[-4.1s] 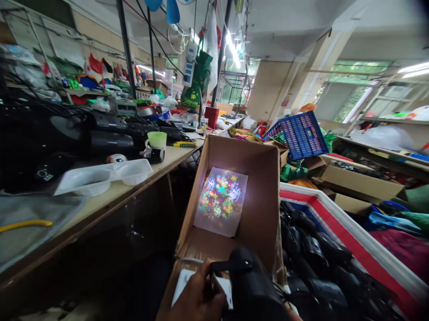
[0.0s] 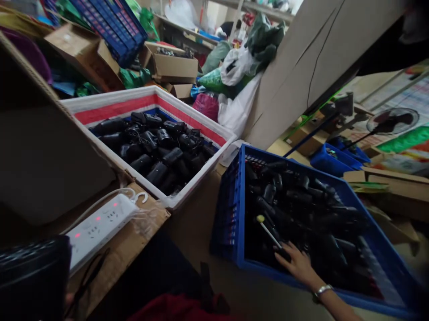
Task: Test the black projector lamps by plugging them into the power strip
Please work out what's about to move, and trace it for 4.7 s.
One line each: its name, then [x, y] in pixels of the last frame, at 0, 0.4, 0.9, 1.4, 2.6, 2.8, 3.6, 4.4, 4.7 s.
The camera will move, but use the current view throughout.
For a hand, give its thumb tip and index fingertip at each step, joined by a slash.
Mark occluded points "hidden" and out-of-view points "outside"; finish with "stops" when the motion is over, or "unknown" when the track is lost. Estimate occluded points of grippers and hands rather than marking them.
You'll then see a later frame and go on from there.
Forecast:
black projector lamp: hidden hidden hidden [197, 199] [207, 201] [206, 205] [206, 202] [193, 190] [185, 194]
mallet with yellow and black tips: [273, 238] hidden hidden hidden [278, 194] [279, 195] [285, 198] [242, 195] [238, 196]
blue plastic crate of black lamps: [308, 227] [304, 221] [295, 206] [277, 178] stops

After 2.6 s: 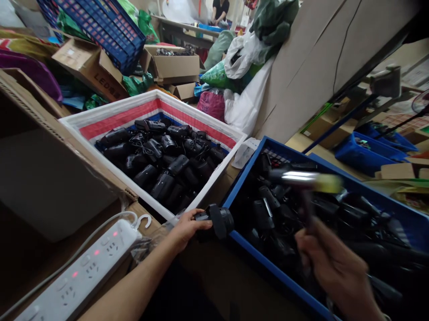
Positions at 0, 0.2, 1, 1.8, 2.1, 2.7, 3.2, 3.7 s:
black projector lamp: [216, 222] [215, 227] [216, 224] [197, 219] [187, 227] [162, 244] [160, 247] [164, 252]
mallet with yellow and black tips: [308, 218] [311, 220] [321, 226] [259, 220] [255, 223] [218, 226] [209, 224] [210, 222]
left hand: [212, 224]/[208, 213] [212, 225]/[208, 213] [211, 225]/[207, 214] [180, 213]/[204, 227] [170, 226]/[191, 228] [138, 242]/[177, 246] [131, 250]/[172, 249] [139, 242]/[177, 254]

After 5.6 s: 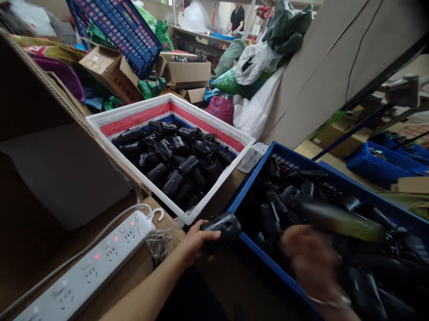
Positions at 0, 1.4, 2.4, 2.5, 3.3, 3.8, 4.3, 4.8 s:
black projector lamp: [221, 232] [221, 231] [225, 268] [224, 269] [212, 255] [210, 261] [206, 245] [211, 241]
mallet with yellow and black tips: [325, 236] hidden [264, 249] [260, 250] [256, 251] [257, 246] [258, 244] [261, 251]
left hand: [218, 236]/[212, 227] [217, 232]/[211, 228] [224, 314]/[215, 237] [224, 313]/[214, 239] [219, 282]/[207, 238] [205, 272]/[204, 241] [214, 269]/[199, 227] [207, 258]/[200, 227]

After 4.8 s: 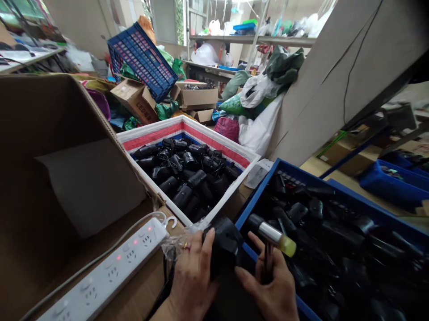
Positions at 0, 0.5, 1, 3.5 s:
black projector lamp: [221, 247] [232, 262] [234, 272] hidden
mallet with yellow and black tips: [268, 259] [270, 254] [271, 266] [291, 232]
left hand: [218, 265]/[212, 232] [206, 275]/[225, 266] [201, 278]/[224, 276] [177, 292]/[181, 257]
right hand: [241, 260]/[255, 234] [268, 290]/[251, 236] outside/[250, 245] [290, 237]/[290, 239]

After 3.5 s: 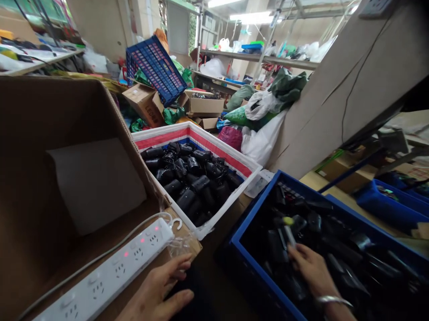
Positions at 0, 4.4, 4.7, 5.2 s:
black projector lamp: hidden [116, 275] [122, 271] [81, 257]
left hand: [185, 290]/[188, 257] outside/[66, 279] [76, 306]/[81, 294] [59, 292]/[49, 285]
right hand: [290, 247]/[290, 249] [144, 281]/[152, 233] [132, 283]/[155, 230] [187, 302]/[171, 220]

